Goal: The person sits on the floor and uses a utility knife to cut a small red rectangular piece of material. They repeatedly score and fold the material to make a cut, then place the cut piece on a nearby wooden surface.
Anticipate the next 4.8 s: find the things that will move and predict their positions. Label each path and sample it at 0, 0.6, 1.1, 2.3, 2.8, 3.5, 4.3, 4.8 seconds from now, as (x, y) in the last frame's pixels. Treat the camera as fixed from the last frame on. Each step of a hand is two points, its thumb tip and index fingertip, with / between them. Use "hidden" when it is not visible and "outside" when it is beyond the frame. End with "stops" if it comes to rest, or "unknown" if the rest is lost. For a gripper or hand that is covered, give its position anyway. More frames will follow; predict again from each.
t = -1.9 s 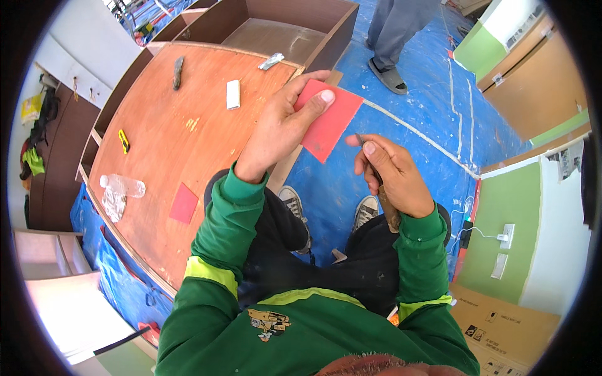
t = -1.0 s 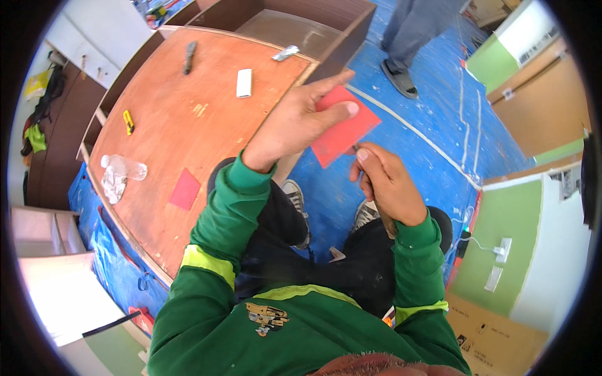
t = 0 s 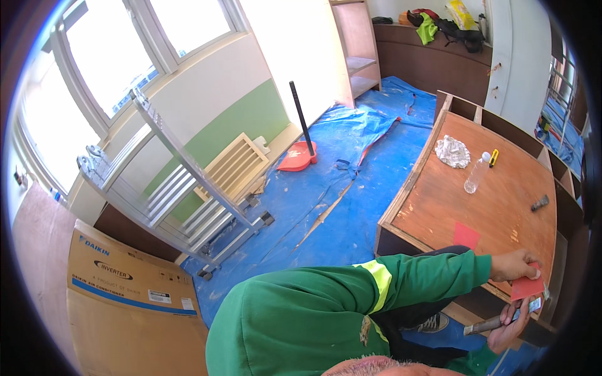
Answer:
red rectangular sheet: (528, 284) (524, 275) (517, 301) (486, 335) (476, 339) (474, 341) (455, 371) outside
wooden-handled chisel: (503, 318) (486, 339) (504, 362) (497, 343) (490, 336) (481, 352) (471, 368) outside
left hand: (537, 273)/(537, 275) (535, 258)/(535, 268) (535, 281)/(538, 281) (482, 271)/(484, 262) (465, 279)/(482, 259) (158, 56)/(165, 52) (505, 179)/(519, 146) (480, 316)/(494, 305)
right hand: (529, 300)/(524, 298) (515, 328)/(516, 325) (534, 329)/(530, 330) (491, 340)/(492, 341) (485, 340)/(490, 336) (483, 342)/(489, 337) (462, 373)/(466, 372) outside

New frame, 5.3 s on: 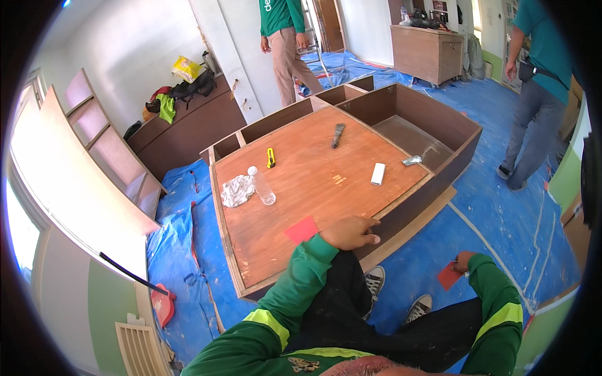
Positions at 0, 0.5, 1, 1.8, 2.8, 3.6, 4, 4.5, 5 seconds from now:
red rectangular sheet: (449, 275) (439, 268) (444, 267) (447, 264) (423, 245) stops
wooden-handled chisel: (454, 262) (444, 254) (449, 258) (452, 255) hidden hidden hidden hidden hidden
left hand: (377, 239)/(376, 222) (377, 239)/(376, 223) (377, 238)/(375, 221) (379, 241)/(377, 223) (379, 244)/(370, 234) stops
right hand: (450, 269)/(458, 268) (440, 260)/(449, 261) (446, 261)/(455, 257) (449, 257)/(457, 256) (423, 238)/(432, 230) (426, 239)/(432, 227) (422, 237)/(430, 231) (428, 236)/(430, 225) (424, 237)/(434, 230)

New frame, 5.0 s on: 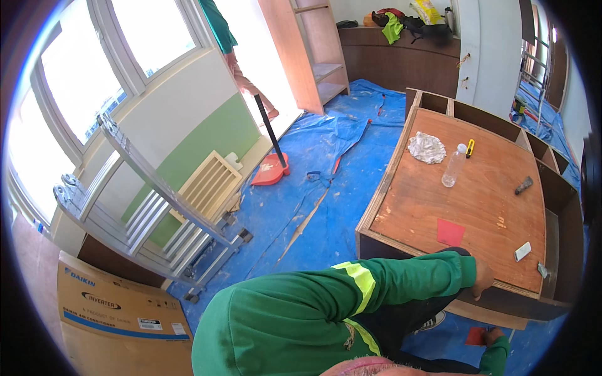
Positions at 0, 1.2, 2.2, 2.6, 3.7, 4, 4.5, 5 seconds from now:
red rectangular sheet: (477, 337) (478, 338) (477, 335) (478, 330) (476, 325) (477, 326) (475, 342) (523, 315)
wooden-handled chisel: hidden hidden hidden hidden hidden hidden (483, 341) (499, 355)
right hand: (482, 332)/(490, 335) (485, 334)/(492, 335) (485, 328)/(490, 330) (485, 325)/(491, 327) (485, 319)/(491, 320) (484, 322)/(491, 323) (481, 338)/(481, 349) (523, 327)/(520, 326)

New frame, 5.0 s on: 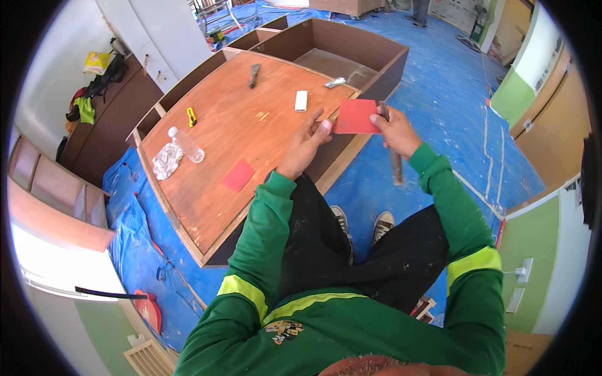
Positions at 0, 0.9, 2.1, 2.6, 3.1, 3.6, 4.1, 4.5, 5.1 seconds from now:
red rectangular sheet: (357, 117) (337, 107) (316, 100) (320, 101) (320, 101) (323, 103) (327, 104) (322, 102) (327, 104)
wooden-handled chisel: (392, 147) (382, 137) (355, 145) (359, 148) (360, 147) (361, 150) (362, 152) stops
left hand: (325, 120)/(326, 111) (323, 98)/(334, 101) (302, 94)/(315, 99) (305, 95)/(318, 100) (305, 94)/(318, 100) (308, 96)/(320, 102) stops
right hand: (373, 117)/(371, 120) (361, 97)/(358, 105) (336, 117)/(327, 119) (338, 118)/(329, 122) (338, 118)/(328, 122) (339, 121)/(329, 128) stops

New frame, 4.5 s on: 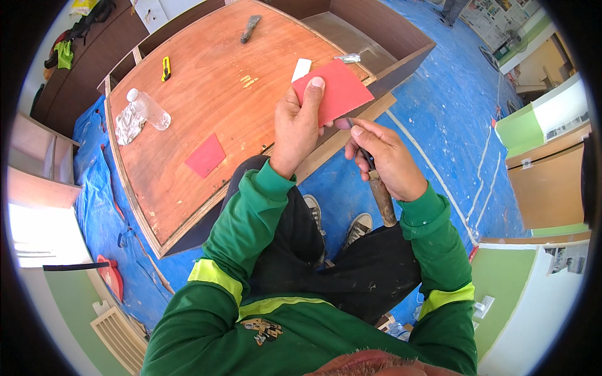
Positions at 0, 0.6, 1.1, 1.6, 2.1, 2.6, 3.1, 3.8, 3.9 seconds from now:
red rectangular sheet: (334, 91) (340, 96) (339, 96) (342, 97) (345, 98) (350, 100) (335, 91) (340, 101) (339, 101)
left hand: (317, 78)/(329, 87) (323, 82)/(334, 91) (322, 80)/(336, 91) (324, 81)/(337, 92) (327, 84)/(340, 94) (329, 85)/(348, 95) (317, 78)/(331, 87) (323, 85)/(335, 95) (323, 85)/(335, 95)
right hand: (357, 127)/(339, 127) (354, 127)/(338, 126) (356, 128)/(339, 127) (363, 124)/(349, 130) (360, 124)/(357, 124) (362, 125)/(361, 120) (361, 133)/(345, 132) (361, 133)/(345, 126) (359, 133)/(344, 126)

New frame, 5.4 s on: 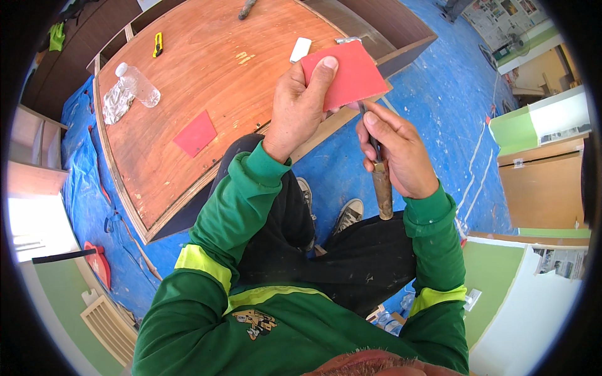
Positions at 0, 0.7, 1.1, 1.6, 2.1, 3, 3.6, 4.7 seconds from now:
red rectangular sheet: (344, 75) (357, 84) (346, 78) (346, 77) (361, 88) (348, 79) (349, 79) (355, 83)
wooden-handled chisel: (379, 163) (375, 162) (372, 167) (373, 166) (373, 166) (387, 166) (384, 169) (372, 172)
left hand: (331, 57)/(342, 70) (339, 62)/(349, 76) (334, 61)/(346, 70) (332, 61)/(348, 68) (341, 67)/(356, 72) (335, 61)/(348, 68) (336, 61)/(353, 68) (339, 66)/(352, 72)
right hand: (370, 113)/(348, 105) (363, 113)/(347, 107) (359, 120)/(339, 114) (360, 118)/(344, 122) (360, 116)/(346, 123) (378, 116)/(358, 111) (375, 119)/(354, 113) (358, 125)/(340, 122)

